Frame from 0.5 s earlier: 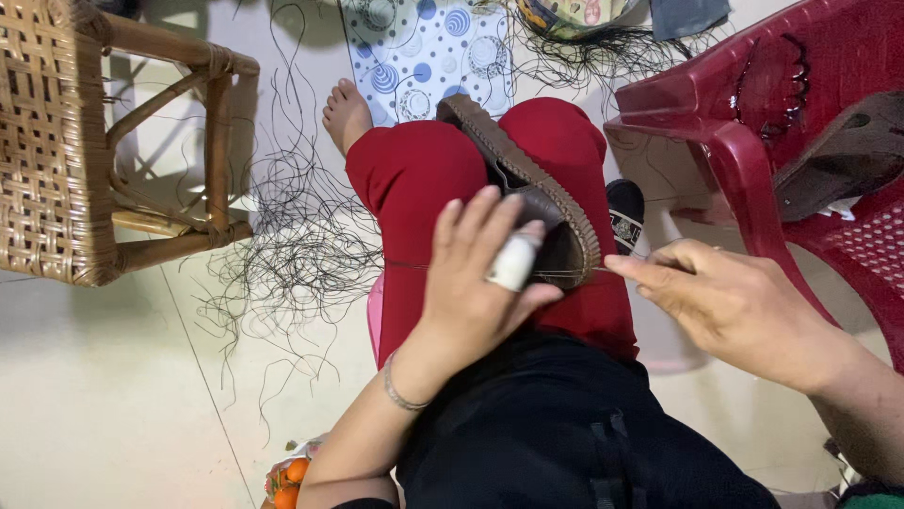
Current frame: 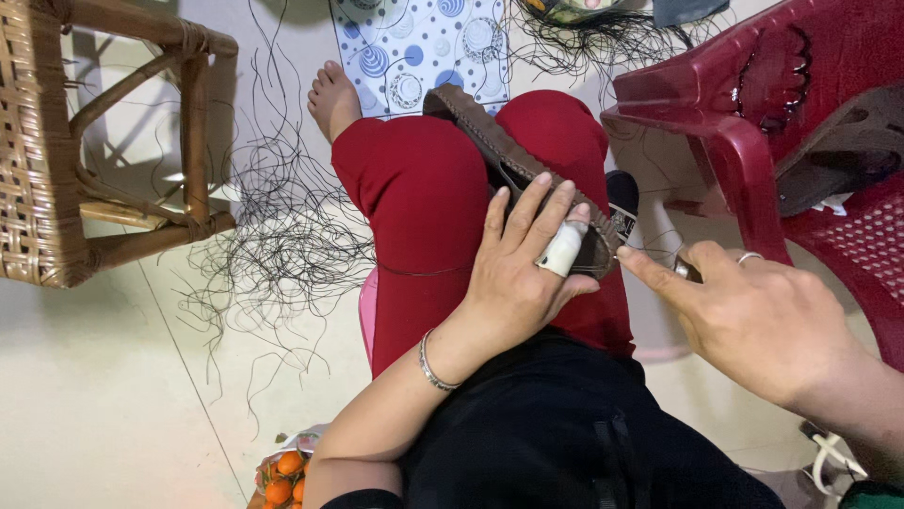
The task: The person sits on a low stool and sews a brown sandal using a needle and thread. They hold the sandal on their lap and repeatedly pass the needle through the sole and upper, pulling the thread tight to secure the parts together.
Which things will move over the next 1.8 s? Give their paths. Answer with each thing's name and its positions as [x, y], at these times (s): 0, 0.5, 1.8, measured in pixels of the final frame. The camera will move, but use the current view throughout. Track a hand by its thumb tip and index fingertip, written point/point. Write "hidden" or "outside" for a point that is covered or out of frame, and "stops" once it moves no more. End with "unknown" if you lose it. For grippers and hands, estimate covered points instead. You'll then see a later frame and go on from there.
sewing needle with handle (awl): [664, 262] [609, 261] [614, 272]
left hand: [601, 283]/[583, 208] [595, 289]/[578, 210] [546, 309]/[553, 298]
right hand: [704, 291]/[631, 257] [633, 276]/[631, 262] [616, 283]/[623, 262]

